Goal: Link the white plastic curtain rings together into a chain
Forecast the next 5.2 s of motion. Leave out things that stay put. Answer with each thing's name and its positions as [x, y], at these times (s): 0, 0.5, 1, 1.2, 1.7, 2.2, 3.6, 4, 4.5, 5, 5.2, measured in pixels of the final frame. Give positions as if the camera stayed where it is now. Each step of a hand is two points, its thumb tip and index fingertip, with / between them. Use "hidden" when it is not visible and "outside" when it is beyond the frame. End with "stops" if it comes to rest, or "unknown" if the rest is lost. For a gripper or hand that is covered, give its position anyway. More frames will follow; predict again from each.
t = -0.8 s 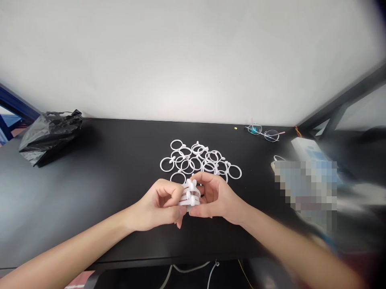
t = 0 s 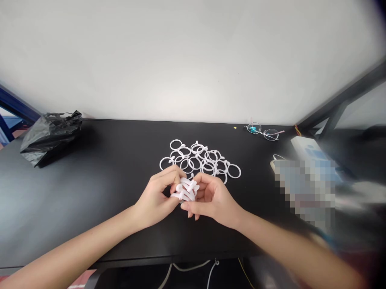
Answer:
bunch of white curtain rings: [187, 190] [183, 200] [183, 198] [181, 195] [124, 165] hidden [135, 167] stops
bunch of white curtain rings: hidden hidden hidden hidden hidden hidden [172, 204] [176, 163] [174, 168] [180, 174] [182, 175]
left hand: [182, 189]/[169, 195] [187, 197]/[198, 189] [186, 186]/[191, 193] [185, 191]/[184, 196] [130, 163]/[129, 165] [165, 167]/[160, 161] [162, 214]/[165, 219] [181, 163]/[179, 152] [173, 158]/[185, 152] [174, 162]/[191, 161] [180, 166]/[192, 158]
right hand: [182, 217]/[189, 195] [182, 201]/[180, 217] [188, 210]/[189, 226] [188, 205]/[185, 217] [213, 159]/[208, 162] [194, 186]/[184, 178] [208, 187]/[203, 185] [203, 178]/[204, 176] [193, 185]/[189, 182] [197, 171]/[196, 171] [198, 170]/[197, 168]

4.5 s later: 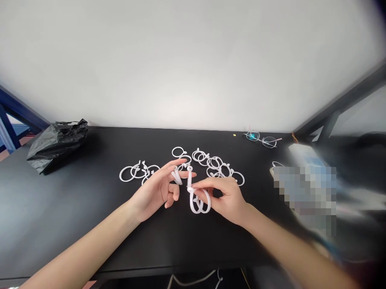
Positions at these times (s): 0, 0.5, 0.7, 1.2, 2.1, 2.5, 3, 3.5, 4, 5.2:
bunch of white curtain rings: [177, 176] [183, 182] [185, 182] [187, 183] [194, 189] [200, 196] [200, 191] [193, 200] [190, 203] [116, 198]
left hand: [176, 166]/[187, 160] [177, 170]/[193, 169] [183, 174]/[194, 166] [180, 173]/[194, 165] [188, 208]/[208, 217] [198, 221]/[170, 222] [195, 200]/[190, 182] [190, 197]/[198, 189] [186, 198]/[197, 195] [122, 175]/[121, 182]
right hand: [196, 192]/[192, 189] [199, 178]/[198, 178] [200, 177]/[199, 175] [203, 182]/[200, 176] [201, 216]/[183, 190] [196, 206]/[201, 191] [197, 194]/[198, 192] [185, 215]/[187, 222] [194, 199]/[192, 221] [197, 187]/[190, 189]

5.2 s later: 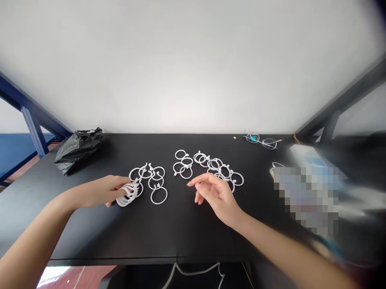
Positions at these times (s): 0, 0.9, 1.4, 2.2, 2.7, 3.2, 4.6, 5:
bunch of white curtain rings: [150, 177] [149, 168] hidden hidden hidden hidden hidden hidden
bunch of white curtain rings: [128, 193] [137, 176] [125, 175] hidden hidden hidden hidden hidden
bunch of white curtain rings: [183, 165] [183, 165] [183, 165] [182, 169] [188, 173] [182, 157] [184, 174] [177, 172]
left hand: [132, 175]/[131, 181] [156, 182]/[159, 168] [175, 171]/[183, 163] [186, 168]/[186, 168] [186, 171]/[188, 168] [179, 157]/[180, 157] [194, 165]/[197, 171] [181, 165]/[184, 164]
right hand: [196, 184]/[191, 187] [201, 177]/[198, 181] [205, 174]/[202, 177] [207, 173]/[204, 176] [208, 173]/[204, 177] [208, 174]/[204, 177] [204, 177]/[200, 175] [201, 178]/[197, 177]

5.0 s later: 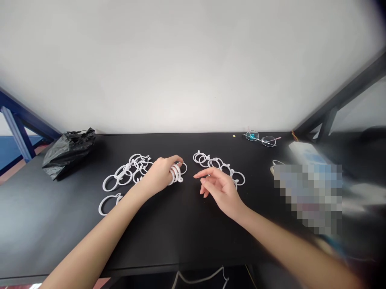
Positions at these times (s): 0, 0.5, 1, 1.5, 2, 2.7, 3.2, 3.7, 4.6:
bunch of white curtain rings: [176, 173] [186, 182] [181, 181] [174, 178] [182, 186] [189, 197] [169, 173] [187, 190] [196, 193]
left hand: [180, 166]/[183, 165] [194, 174]/[189, 183] [194, 167]/[201, 168] [190, 167]/[189, 165] [197, 173]/[198, 178] [195, 181]/[207, 173] [183, 157]/[197, 160] [206, 176]/[213, 169] [200, 192]/[206, 185]
right hand: [202, 179]/[197, 178] [203, 177]/[200, 177] [204, 178]/[202, 178] [218, 159]/[218, 161] [220, 163]/[221, 164] [206, 177]/[207, 179] [196, 194]/[196, 171] [192, 204]/[193, 189] [196, 183]/[194, 206]

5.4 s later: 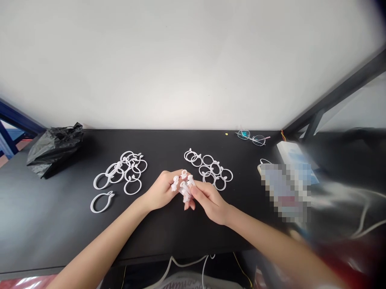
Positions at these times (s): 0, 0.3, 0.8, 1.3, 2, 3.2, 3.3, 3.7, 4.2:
bunch of white curtain rings: [184, 185] [141, 166] [116, 181] [116, 183] [115, 187] stops
bunch of white curtain rings: [193, 157] [193, 157] [193, 157] [193, 157] [196, 157] [178, 172] [178, 176] [185, 173] [180, 168]
left hand: [185, 179]/[189, 185] [139, 170]/[140, 175] [120, 174]/[119, 171] [147, 170]/[148, 165] [197, 154]/[192, 151] [177, 171]/[178, 170] [179, 172]/[180, 166] [182, 163]/[189, 162] [182, 167]/[185, 153]
right hand: [191, 187]/[186, 205] [207, 162]/[197, 163] [210, 159]/[206, 162] [218, 159]/[220, 159] [213, 172]/[214, 172] [213, 149]/[213, 149] [211, 152]/[211, 152] [196, 171]/[187, 172] [204, 167]/[203, 165]

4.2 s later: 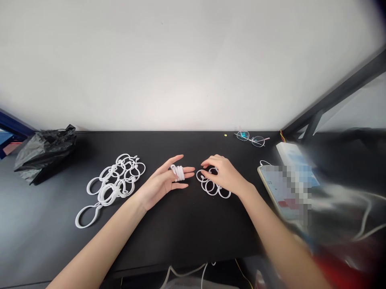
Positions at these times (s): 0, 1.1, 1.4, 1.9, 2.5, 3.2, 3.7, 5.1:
bunch of white curtain rings: [178, 173] [180, 170] [186, 181] [186, 184] [185, 194] [186, 185] [183, 185] [180, 197]
left hand: [180, 171]/[183, 156] [174, 163]/[185, 153] [193, 185]/[201, 172] [192, 182]/[188, 154] [187, 206]/[195, 171] [184, 182]/[193, 178] [182, 183]/[189, 187] [184, 192]/[192, 180]
right hand: [203, 170]/[202, 168] [197, 165]/[194, 167] [187, 177]/[185, 187] [190, 186]/[176, 179] [190, 215]/[191, 196] [185, 179]/[191, 197] [186, 184]/[186, 201] [188, 200]/[188, 219]

